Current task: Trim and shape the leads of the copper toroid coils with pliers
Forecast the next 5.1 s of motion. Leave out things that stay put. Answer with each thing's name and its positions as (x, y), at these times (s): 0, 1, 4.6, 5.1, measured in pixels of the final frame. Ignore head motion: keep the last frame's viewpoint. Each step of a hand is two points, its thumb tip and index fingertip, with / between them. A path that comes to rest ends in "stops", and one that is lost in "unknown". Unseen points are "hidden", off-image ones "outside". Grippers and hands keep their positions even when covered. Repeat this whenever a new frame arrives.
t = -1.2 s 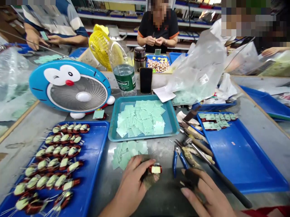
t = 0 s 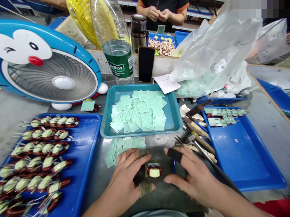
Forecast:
copper toroid coil: (154, 171) (176, 212) outside hidden
small pale green base plate: (154, 165) outside outside hidden
left hand: (153, 186)/(151, 157) outside/(180, 201) unknown
right hand: (169, 176)/(167, 154) outside/(182, 192) unknown

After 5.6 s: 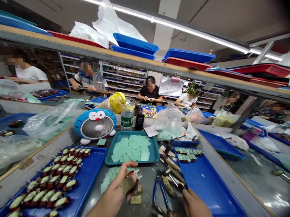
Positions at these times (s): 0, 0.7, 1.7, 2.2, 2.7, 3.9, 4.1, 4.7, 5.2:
copper toroid coil: (134, 180) (141, 184) (138, 185) (138, 186) (140, 185) (146, 187) (146, 190) (143, 184) (146, 195)
small black-handled hammer: (184, 192) (191, 201) stops
small pale green base plate: (137, 175) hidden (139, 182) (139, 181) (140, 181) (151, 183) (151, 184) (148, 181) (152, 190)
left hand: (136, 172)/(137, 166) (134, 190)/(144, 183) (139, 190)/(140, 182) (138, 191)/(142, 183) (140, 196)/(140, 177) (147, 201)/(143, 178) (148, 203)/(143, 182) (145, 192)/(145, 176) (145, 212)/(142, 186)
right hand: (184, 191)/(183, 194) (170, 197)/(168, 188) (143, 186)/(141, 180) (139, 186)/(140, 186) (149, 188)/(149, 170) (153, 187)/(153, 176) (155, 189)/(155, 179) (157, 209)/(159, 188) (160, 202)/(156, 182)

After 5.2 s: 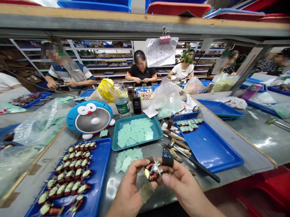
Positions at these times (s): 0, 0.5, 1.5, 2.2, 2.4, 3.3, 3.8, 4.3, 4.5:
copper toroid coil: (152, 172) (150, 170) (149, 171) (133, 191) (132, 196) (131, 194) (130, 195) (136, 187) (140, 186)
small black-handled hammer: (194, 162) (194, 162) (194, 162) (194, 162) (192, 159) (155, 197) (164, 183) (191, 166) (191, 166)
small pale green base plate: (157, 167) (155, 165) (153, 165) (136, 196) (134, 200) (132, 199) (131, 200) (139, 195) (143, 193)
left hand: (154, 185)/(148, 165) (152, 180)/(147, 162) (149, 180)/(146, 166) (137, 197)/(133, 182) (134, 202)/(134, 187) (132, 200)/(131, 187) (132, 202)/(131, 189) (138, 194)/(135, 180) (143, 193)/(139, 179)
right hand: (166, 177)/(159, 160) (159, 172)/(156, 158) (156, 171)/(153, 158) (160, 183)/(161, 176) (186, 165)/(190, 166) (159, 207)/(147, 197) (164, 195)/(155, 182) (165, 181)/(165, 177) (145, 204)/(141, 188)

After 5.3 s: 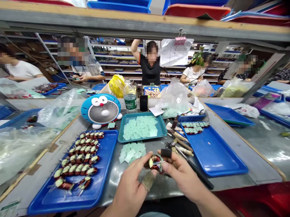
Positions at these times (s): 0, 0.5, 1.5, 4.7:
copper toroid coil: (155, 163) (137, 151) (150, 155) (123, 150)
small pale green base plate: (161, 164) (138, 143) (151, 147) hidden
left hand: (153, 174)/(152, 155) (134, 152)/(139, 150) (145, 154)/(151, 151) (116, 144)/(117, 148)
right hand: (162, 163)/(157, 152) (167, 154)/(161, 151) (154, 167)/(156, 146) unknown

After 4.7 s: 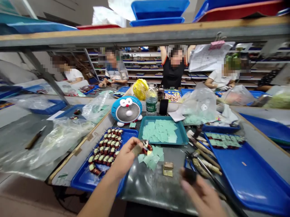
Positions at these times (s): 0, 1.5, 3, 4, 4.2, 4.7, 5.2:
copper toroid coil: (146, 149) (170, 188) (165, 191) stops
left hand: (142, 143)/(141, 147) (178, 202)/(177, 185) (173, 208)/(172, 188) (171, 205)/(169, 183) (171, 200)/(171, 179) (163, 194)/(171, 183) (163, 191)/(169, 184)

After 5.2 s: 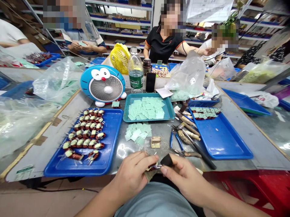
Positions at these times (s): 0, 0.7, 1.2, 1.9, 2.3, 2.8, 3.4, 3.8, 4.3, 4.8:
copper toroid coil: (152, 165) (148, 161) (146, 155) (148, 149) (149, 149) (149, 152) (154, 159) (153, 163) (152, 164) (153, 168)
pliers with tape-wrapped handles: (186, 155) (186, 155) (185, 154) (178, 166) (176, 163) (175, 160) (179, 154) (169, 154) (167, 158) (171, 158)
left hand: (150, 165)/(156, 159) (148, 165)/(157, 161) (145, 163)/(153, 154) (146, 154)/(157, 148) (146, 153)/(158, 148) (157, 155)/(158, 148) (163, 167)/(161, 158) (162, 171)/(160, 164) (160, 170)/(157, 164) (159, 174)/(157, 166)
right hand: (161, 168)/(162, 172) (160, 165)/(165, 170) (176, 159)/(179, 159) (180, 183)/(171, 170) (174, 179)/(170, 175) (177, 170)/(168, 160) (168, 159)/(168, 159) (159, 161)/(160, 162) (157, 164)/(157, 163) (161, 165)/(163, 167)

